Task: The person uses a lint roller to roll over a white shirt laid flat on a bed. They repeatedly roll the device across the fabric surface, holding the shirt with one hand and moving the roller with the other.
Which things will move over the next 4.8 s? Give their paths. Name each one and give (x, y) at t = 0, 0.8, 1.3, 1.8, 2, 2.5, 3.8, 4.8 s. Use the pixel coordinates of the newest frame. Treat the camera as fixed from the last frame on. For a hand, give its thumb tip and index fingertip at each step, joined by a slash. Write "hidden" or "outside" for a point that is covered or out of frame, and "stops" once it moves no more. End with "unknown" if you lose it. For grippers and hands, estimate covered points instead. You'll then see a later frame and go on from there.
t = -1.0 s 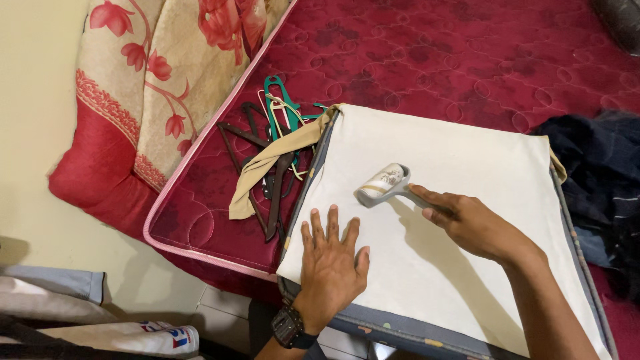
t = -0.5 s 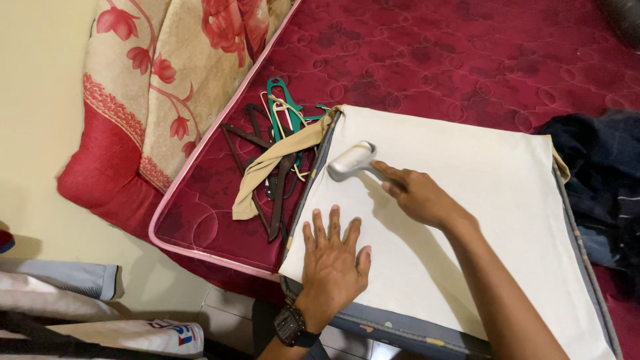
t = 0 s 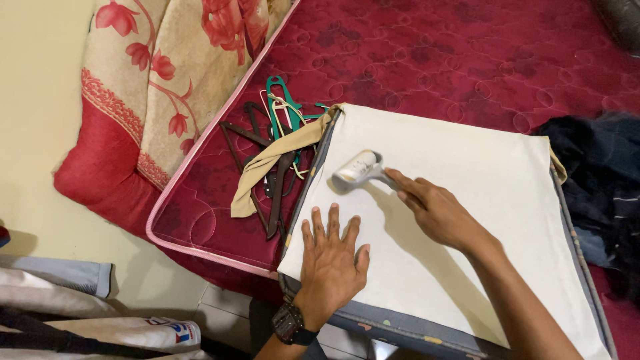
grey lint roller: (367, 173) (345, 175) (368, 197) (374, 205) (372, 205) (366, 203) (349, 198) (337, 213)
left hand: (365, 248)/(353, 216) (363, 258)/(323, 221) (315, 223)/(301, 207) (314, 204)/(304, 203) (311, 201)/(303, 205) (312, 196)/(303, 197) (299, 224)/(286, 209) (289, 243)/(293, 225)
right hand: (402, 195)/(388, 171) (380, 196)/(362, 172) (407, 218)/(389, 191) (413, 228)/(396, 204) (412, 229)/(393, 202) (404, 225)/(388, 203) (394, 224)/(370, 193) (376, 246)/(355, 210)

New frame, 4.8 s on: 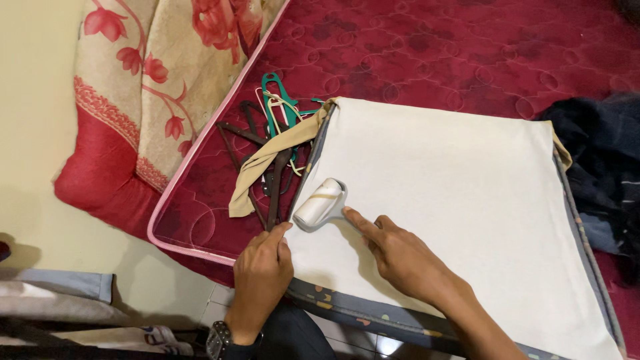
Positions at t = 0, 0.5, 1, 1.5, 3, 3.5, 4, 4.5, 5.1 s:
grey lint roller: (329, 208) (370, 239) (409, 269) (491, 262) (633, 254) outside stops
white shirt with tan sleeves: (438, 206) (438, 206) (438, 206) (438, 206) (438, 206) (438, 206) (432, 200) (440, 211) (423, 287)
left hand: (283, 240)/(287, 222) (284, 238)/(285, 221) (367, 246)/(369, 223) (431, 255)/(436, 231) (488, 278)/(470, 236) (341, 234)/(327, 210) (310, 225)/(302, 222) (306, 222)/(303, 220) (264, 302)/(278, 278)
right hand: (369, 240)/(347, 204) (427, 287)/(393, 238) (468, 332)/(439, 272) (550, 326)/(519, 267) (629, 291)/outside (558, 273)/(563, 260) (566, 270)/(565, 251) (589, 281)/(579, 247) outside/(576, 341)

